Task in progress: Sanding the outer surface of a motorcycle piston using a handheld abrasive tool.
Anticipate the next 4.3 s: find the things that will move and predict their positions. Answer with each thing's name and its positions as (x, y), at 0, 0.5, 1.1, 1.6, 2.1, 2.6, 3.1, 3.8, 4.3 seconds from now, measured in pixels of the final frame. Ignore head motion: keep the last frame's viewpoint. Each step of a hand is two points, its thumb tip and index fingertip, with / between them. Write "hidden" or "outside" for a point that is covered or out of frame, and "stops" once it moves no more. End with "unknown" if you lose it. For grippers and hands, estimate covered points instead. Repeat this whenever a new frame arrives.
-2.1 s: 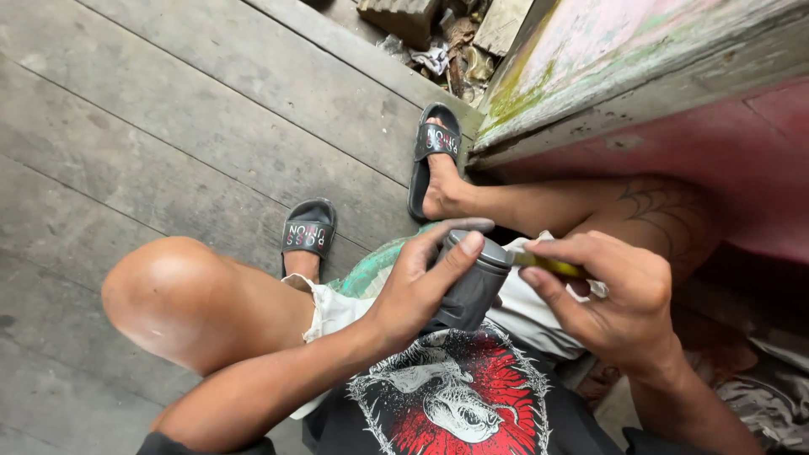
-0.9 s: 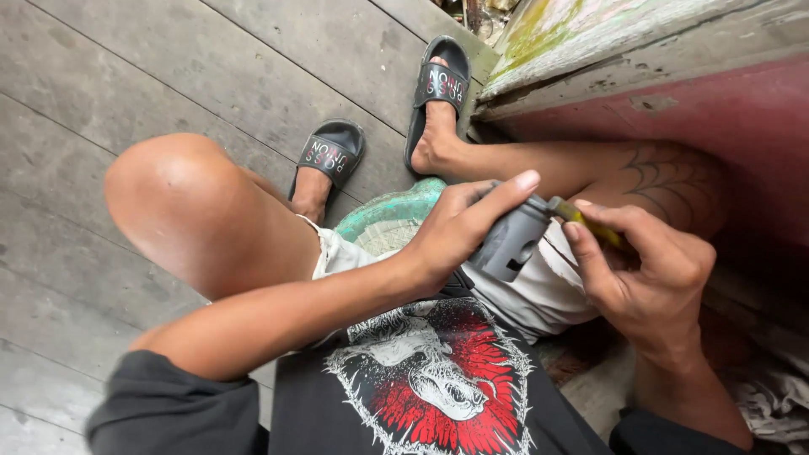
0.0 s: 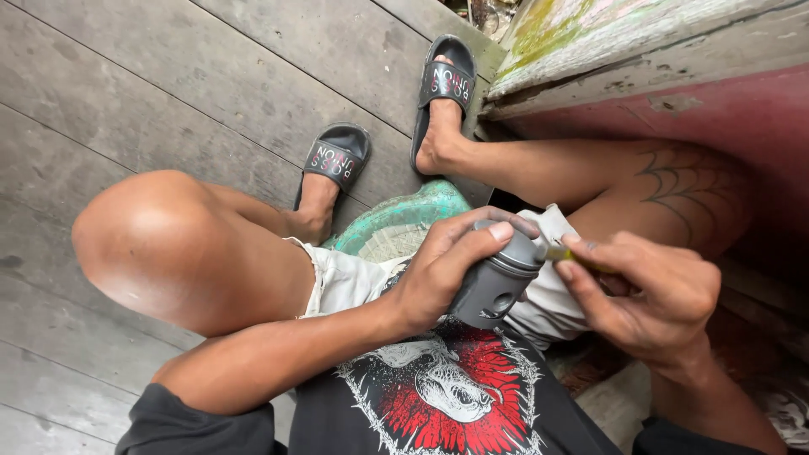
gray metal motorcycle piston: (497, 276) (492, 279) (491, 273) (492, 269) (493, 243) (500, 204) (458, 222) (463, 222) (462, 235)
slim yellow abrasive tool: (594, 263) (558, 272) (560, 268) (554, 267) (587, 251) (596, 169) (565, 177) (554, 167) (564, 176)
left hand: (498, 234)/(535, 239) (493, 232)/(530, 239) (491, 229)/(524, 236) (491, 226)/(521, 223) (520, 259)/(519, 195) (530, 257)/(528, 155) (477, 265)/(471, 171) (481, 256)/(463, 163) (478, 263)/(466, 173)
right hand: (563, 270)/(570, 252) (557, 279)/(565, 263) (551, 278)/(555, 262) (554, 271)/(558, 255) (561, 258)/(563, 235) (513, 161)/(577, 175) (458, 226)/(523, 198) (453, 189)/(528, 213) (462, 195)/(527, 223)

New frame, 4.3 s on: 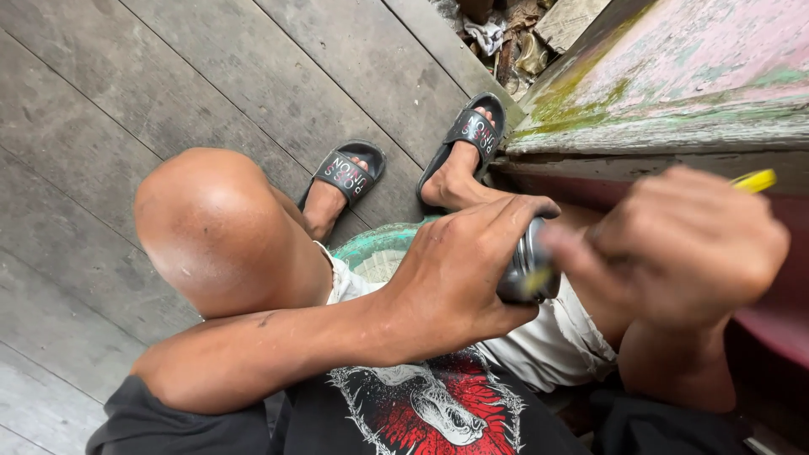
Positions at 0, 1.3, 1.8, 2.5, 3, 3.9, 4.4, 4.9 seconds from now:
slim yellow abrasive tool: (645, 233) (620, 242) (648, 234) (630, 260) (619, 265) (629, 250) (628, 260) (633, 251)
left hand: (533, 292)/(547, 208) (525, 284)/(545, 201) (524, 293)/(544, 199) (511, 293)/(547, 205) (506, 292)/(543, 207) (506, 292)/(541, 208) (513, 295)/(546, 210) (528, 291)/(542, 208)
right hand: (539, 227)/(595, 266) (530, 229)/(594, 261) (535, 223)/(608, 280) (543, 235)/(587, 285) (536, 240)/(594, 301) (538, 228)/(586, 284) (546, 237)/(599, 295) (555, 223)/(616, 290)

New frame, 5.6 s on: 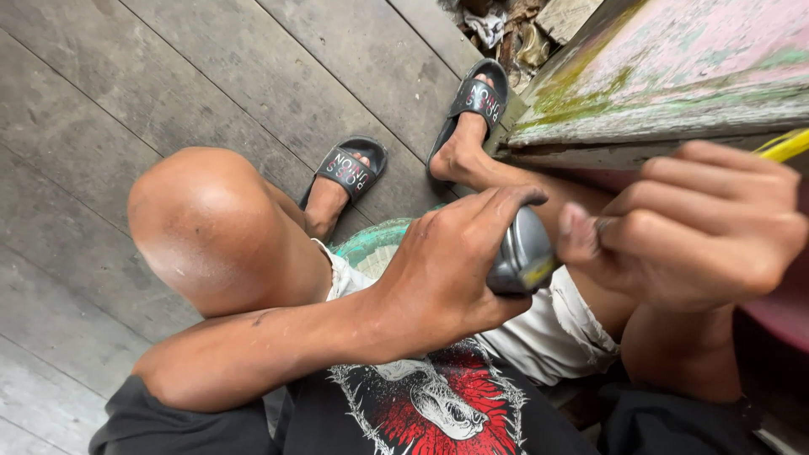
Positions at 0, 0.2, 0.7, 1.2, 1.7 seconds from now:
slim yellow abrasive tool: (667, 207) (674, 204) (667, 223) (664, 233) (674, 223)
right hand: (565, 197)/(608, 247) (572, 203)/(619, 262) (565, 217)/(610, 269) (559, 237)/(601, 277) (565, 231)/(613, 279)

